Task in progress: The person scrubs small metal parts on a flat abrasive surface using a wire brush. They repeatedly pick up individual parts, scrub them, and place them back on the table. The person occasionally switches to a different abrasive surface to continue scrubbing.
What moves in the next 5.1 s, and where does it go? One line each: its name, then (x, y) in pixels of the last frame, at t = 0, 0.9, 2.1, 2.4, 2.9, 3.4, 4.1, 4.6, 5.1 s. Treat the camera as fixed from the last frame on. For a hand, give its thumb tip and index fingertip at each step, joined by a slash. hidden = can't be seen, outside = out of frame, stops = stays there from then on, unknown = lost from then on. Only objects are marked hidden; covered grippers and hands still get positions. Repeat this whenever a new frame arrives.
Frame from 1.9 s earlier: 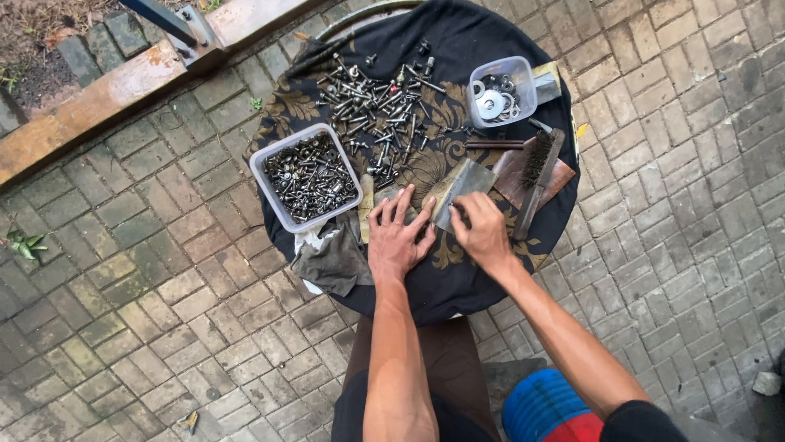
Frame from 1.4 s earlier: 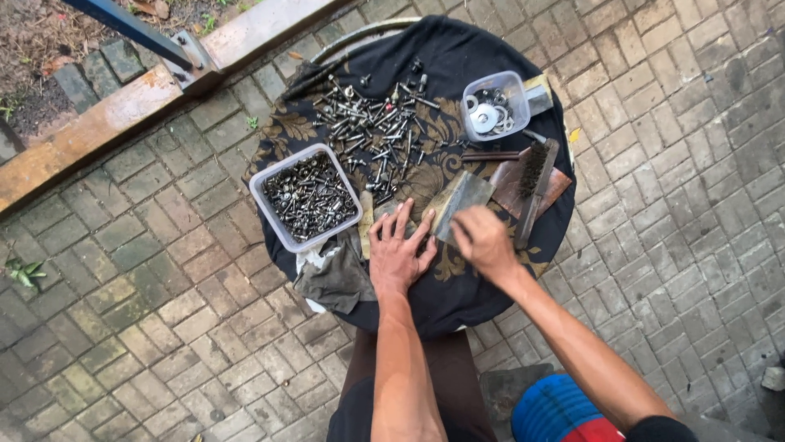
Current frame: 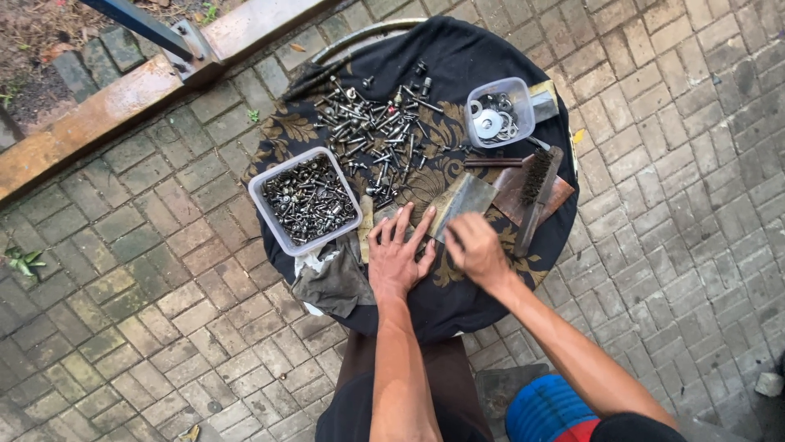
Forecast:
right hand: (446, 231)/(446, 230) (436, 243)/(439, 239) (448, 229)/(448, 229) (437, 238)/(439, 238) (441, 229)/(441, 228) (443, 221)/(444, 218) (444, 229)/(443, 226) stops

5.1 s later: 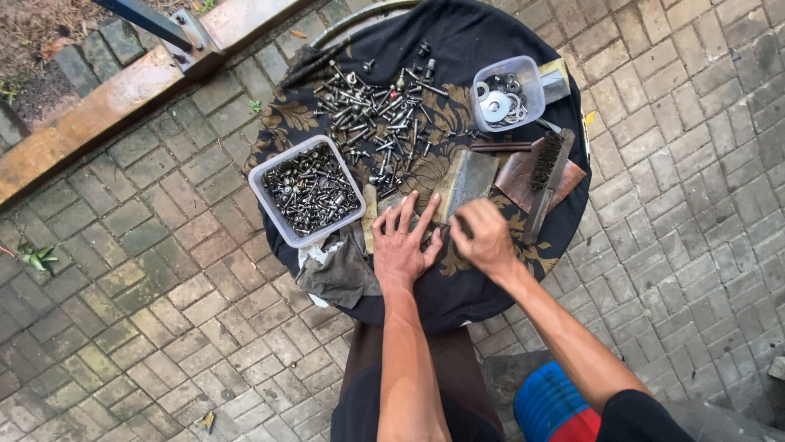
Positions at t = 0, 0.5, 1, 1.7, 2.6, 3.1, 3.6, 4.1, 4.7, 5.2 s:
large gray sandpaper sheet with yellowish edge: (469, 182) (469, 182) (469, 182) (469, 182) (469, 182) (469, 182) (471, 198) (481, 179) stops
small blue-gray sandpaper piece: (553, 81) (553, 81) (553, 81) (553, 81) (474, 156) (437, 192) (416, 185) stops
worn gray and tan folded sandpaper: (374, 211) (374, 211) (374, 211) (374, 211) (374, 211) (374, 211) (389, 220) (386, 216) (378, 213) (378, 213)
small metal bolt: (455, 216) (461, 210) (449, 230) (478, 246) (478, 246) hidden hidden hidden hidden hidden
left hand: (437, 229)/(439, 198) (438, 230)/(440, 198) (438, 229)/(440, 198) (439, 229)/(443, 198) (442, 231)/(429, 192) (441, 232)/(424, 199) (421, 212)/(418, 218) (435, 244)/(429, 216) (432, 238)/(415, 203) (430, 238)/(414, 202)
right hand: (454, 218)/(454, 218) (459, 214)/(462, 212) (453, 234)/(452, 227) (511, 189)/(507, 189) (510, 199)/(511, 199) (467, 188)/(459, 173) (476, 203)/(479, 199) (436, 194)/(437, 191) (433, 183)/(437, 179) (434, 183)/(437, 180)

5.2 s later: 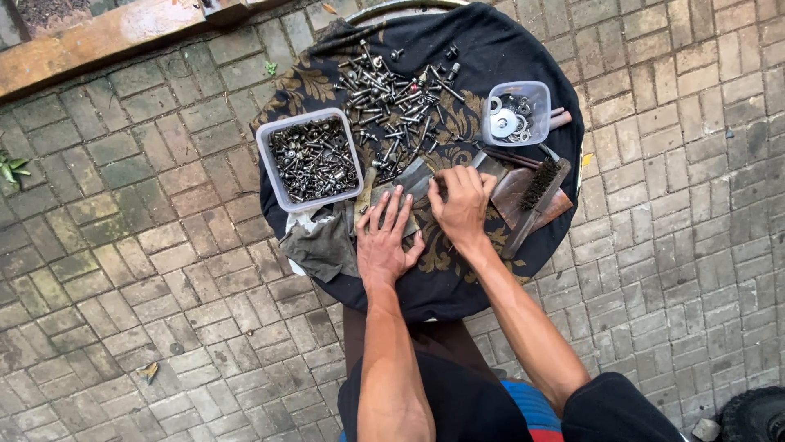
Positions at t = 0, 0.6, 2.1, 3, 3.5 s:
worn gray and tan folded sandpaper: (374, 196) (374, 196) (374, 196) (374, 214) (394, 224)
left hand: (419, 232)/(412, 194) (418, 234)/(409, 195) (418, 233)/(409, 195) (370, 221)/(350, 206) (413, 270)/(399, 254)
right hand: (433, 181)/(437, 179) (420, 200)/(421, 199) (427, 225)/(428, 219) (494, 279)/(494, 276) (491, 255)/(493, 258)

